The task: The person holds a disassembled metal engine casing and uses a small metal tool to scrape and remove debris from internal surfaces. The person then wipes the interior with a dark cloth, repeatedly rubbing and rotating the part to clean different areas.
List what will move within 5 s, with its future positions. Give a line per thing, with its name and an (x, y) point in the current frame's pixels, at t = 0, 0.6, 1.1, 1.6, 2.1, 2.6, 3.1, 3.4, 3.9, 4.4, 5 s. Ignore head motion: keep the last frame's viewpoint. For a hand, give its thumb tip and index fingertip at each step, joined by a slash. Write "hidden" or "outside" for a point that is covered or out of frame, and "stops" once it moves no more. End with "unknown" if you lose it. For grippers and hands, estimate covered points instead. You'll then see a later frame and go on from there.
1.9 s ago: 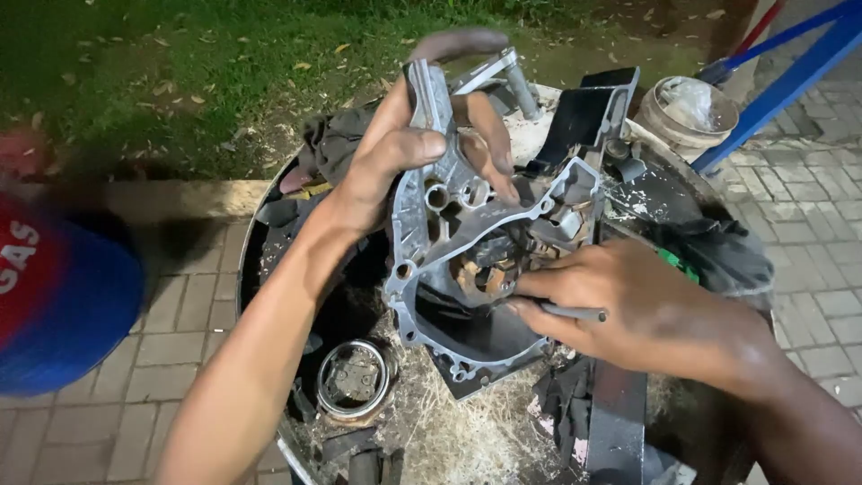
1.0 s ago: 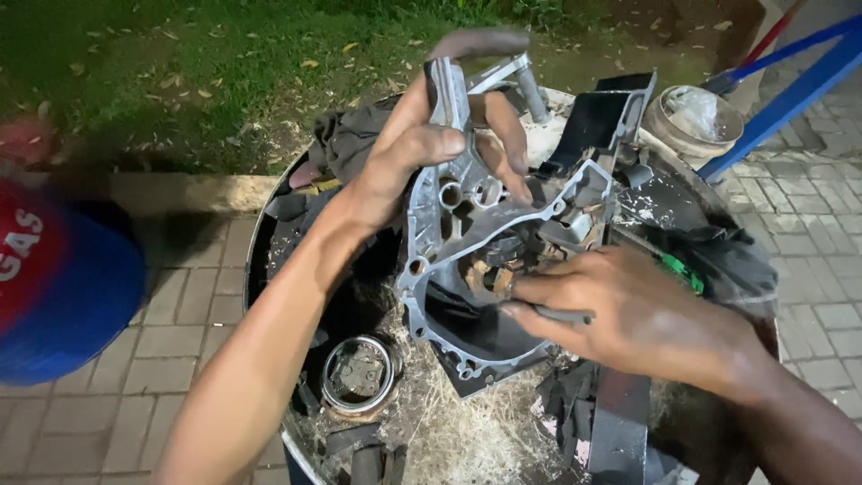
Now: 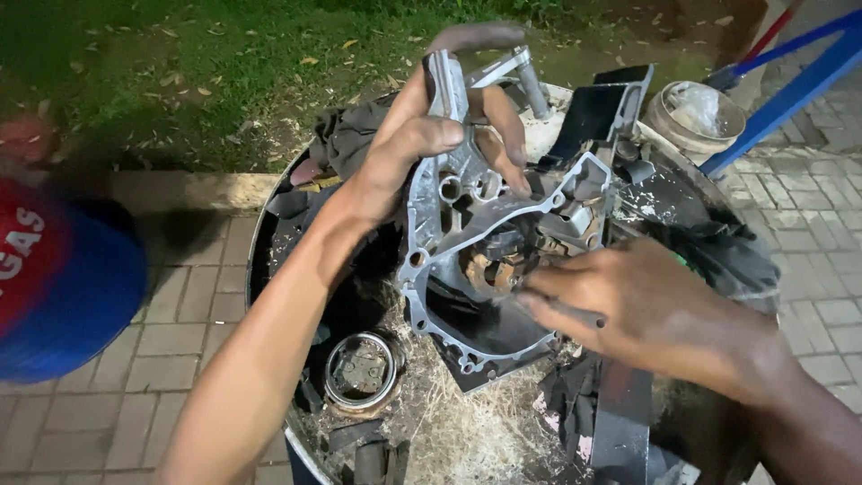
thin metal scraping tool: (550, 302) (551, 293) (528, 331) (555, 295) (551, 290) (532, 322) (522, 335) (521, 327) (543, 317) (533, 327) (646, 278)
right hand: (535, 314)/(525, 290) (536, 309)/(527, 280) (506, 333)/(496, 308) (539, 312)/(538, 291) (536, 308)/(529, 294) (506, 328)/(494, 311) (502, 334)/(508, 319) (493, 332)/(501, 309) (513, 331)/(502, 323) (503, 335)/(491, 322) (596, 290)/(572, 288)

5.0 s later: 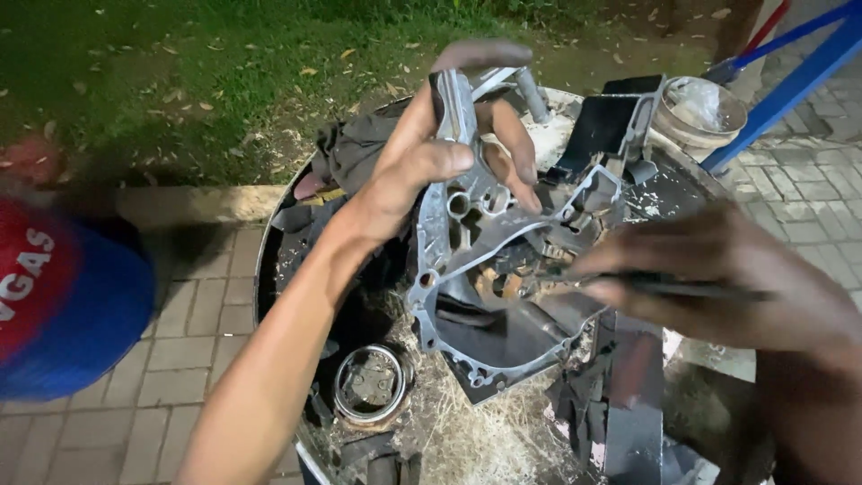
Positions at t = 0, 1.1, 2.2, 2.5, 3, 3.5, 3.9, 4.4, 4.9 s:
metal engine casing: (502, 247) (519, 244) (506, 248) (503, 244) (500, 245) (497, 241) (494, 241) (496, 240) (506, 236)
thin metal scraping tool: (653, 284) (741, 143) (613, 304) (600, 311) (602, 311) (603, 314) (598, 318) (602, 315) (610, 305)
left hand: (474, 157)/(520, 61) (473, 143)/(512, 66) (466, 142)/(505, 84) (462, 138)/(500, 79) (467, 143)/(500, 85) (461, 139)/(498, 82) stops
right hand: (603, 298)/(578, 295) (750, 128)/(690, 143) (577, 318)/(575, 298) (566, 322)/(565, 307) (566, 319)/(572, 306) (567, 324)/(566, 309) (561, 326)/(558, 306) (564, 319)/(563, 307) (576, 308)/(569, 295)

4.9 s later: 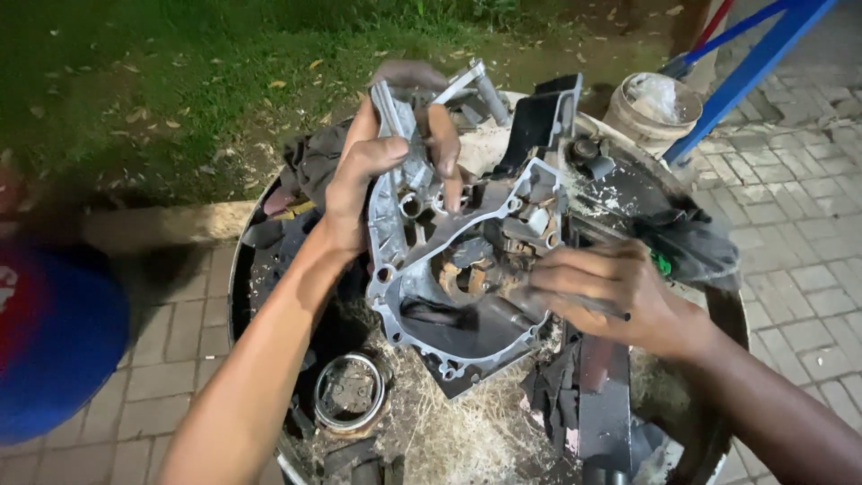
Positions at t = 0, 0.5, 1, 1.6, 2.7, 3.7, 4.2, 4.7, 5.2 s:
thin metal scraping tool: (568, 298) (564, 308) (559, 307) (554, 303) (566, 295) (560, 296) (558, 293) (582, 270) (565, 308)
left hand: (407, 148)/(437, 95) (412, 155)/(440, 102) (410, 156)/(441, 106) (405, 152)/(434, 99) (403, 152)/(435, 99) (400, 147)/(431, 99) (399, 142)/(432, 98) (392, 133)/(423, 94) (390, 133)/(422, 93)
right hand: (538, 304)/(531, 291) (533, 313)/(530, 305) (527, 316)/(532, 306) (523, 309)/(525, 299) (526, 290)/(529, 285) (529, 300)/(526, 298) (532, 305)/(531, 305) (565, 277)/(556, 276) (533, 314)/(530, 300)

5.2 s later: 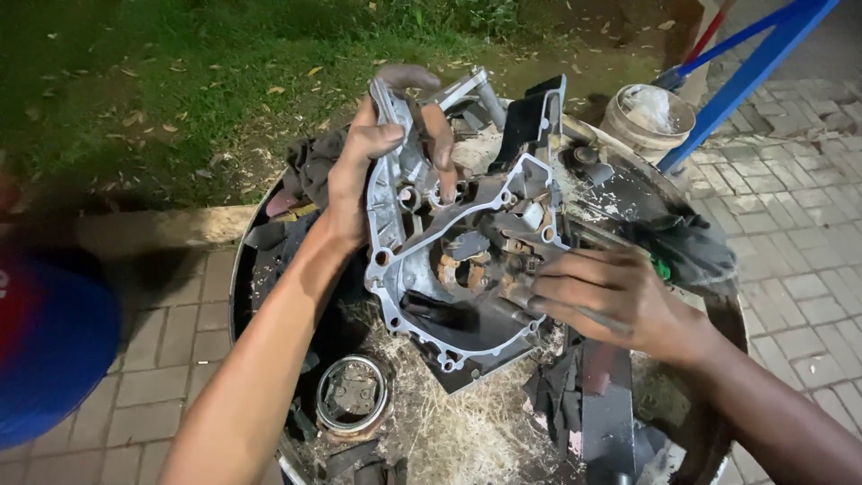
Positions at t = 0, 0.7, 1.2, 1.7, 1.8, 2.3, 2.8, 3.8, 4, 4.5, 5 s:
metal engine casing: (459, 230) (454, 235) (452, 237) (452, 241) (454, 242) (453, 239) (456, 237) (448, 215) (444, 216) (448, 220) (449, 222)
thin metal scraping tool: (571, 307) (586, 305) (583, 298) (598, 296) (601, 298) (600, 286) (585, 313) (568, 214) (515, 257) (468, 289) (460, 285)
left hand: (401, 132)/(432, 93) (404, 139)/(436, 96) (407, 140)/(441, 94) (409, 145)/(439, 97) (410, 143)/(441, 95) (407, 142)/(438, 100) (408, 144)/(435, 99) (342, 100)/(409, 85) (344, 104)/(411, 90) stops
right hand: (539, 313)/(536, 300) (553, 313)/(549, 300) (544, 297)/(564, 305) (574, 306)/(556, 288) (573, 301)/(563, 299) (558, 283)/(561, 292) (537, 315)/(523, 293) (559, 224)/(545, 200) (497, 269)/(484, 255) (458, 304)/(444, 285) (449, 292)/(433, 275)

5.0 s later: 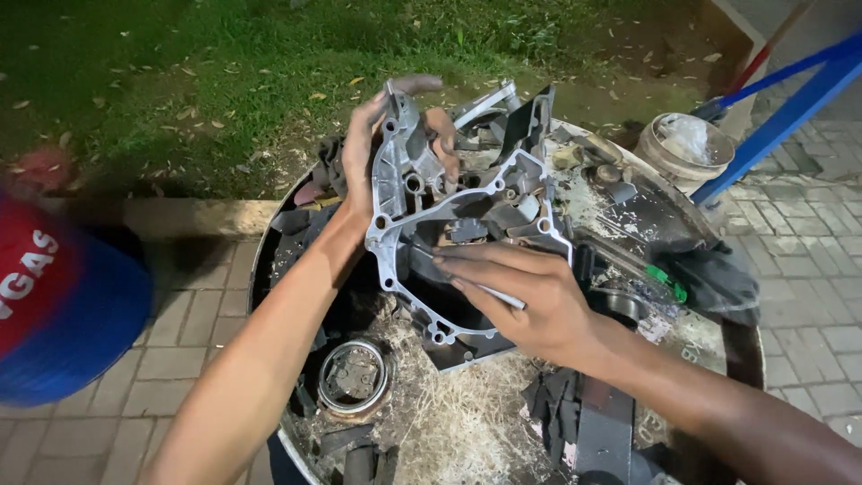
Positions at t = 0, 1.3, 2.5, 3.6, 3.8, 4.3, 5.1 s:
thin metal scraping tool: (466, 278) (461, 273) (459, 273) (455, 267) (458, 273) (460, 271) (456, 256)
right hand: (456, 284)/(441, 265) (469, 295)/(434, 274) (455, 294)/(427, 280) (452, 288)/(424, 277) (457, 290)/(429, 290) (465, 279)/(431, 282) (456, 277)/(445, 264)

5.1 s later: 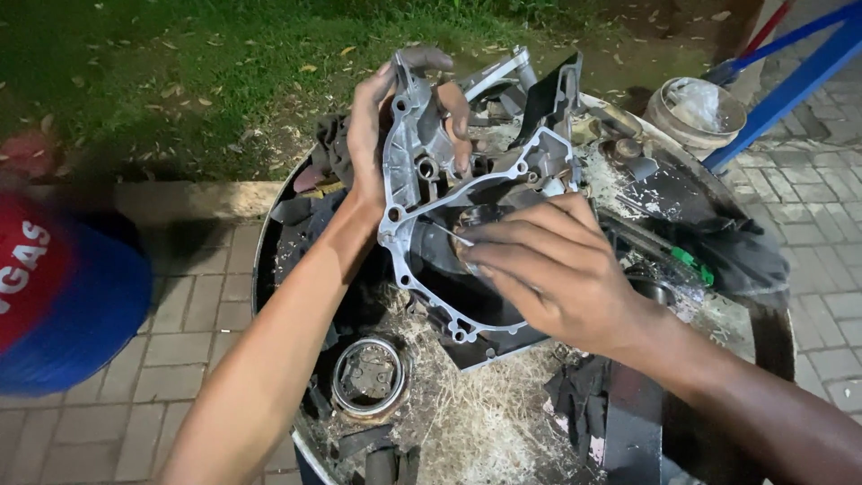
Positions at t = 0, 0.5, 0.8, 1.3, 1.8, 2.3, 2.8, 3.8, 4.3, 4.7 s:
metal engine casing: (478, 207) (483, 208) (477, 209) (476, 208) (478, 208) (489, 215) (491, 224) (493, 229) (485, 213) (482, 209)
thin metal scraping tool: (478, 248) (483, 276) (478, 263) (480, 263) (493, 249) (518, 314) (513, 294) (507, 309) (485, 313) hidden
left hand: (387, 71)/(450, 73) (387, 77)/(450, 77) (383, 71)/(447, 74) (379, 70)/(442, 72) (381, 72)/(446, 77) (423, 102)/(454, 72) (421, 110)/(432, 111) (415, 125)/(444, 93) (420, 104)/(437, 83) (411, 99)/(424, 85)
right hand: (479, 270)/(467, 256) (475, 296)/(455, 279) (496, 278)/(455, 270) (474, 280)/(446, 273) (482, 266)/(463, 244) (499, 333)/(465, 303) (557, 316)/(519, 296) (507, 331)/(479, 296) (502, 336)/(469, 324) (508, 307)/(479, 241)

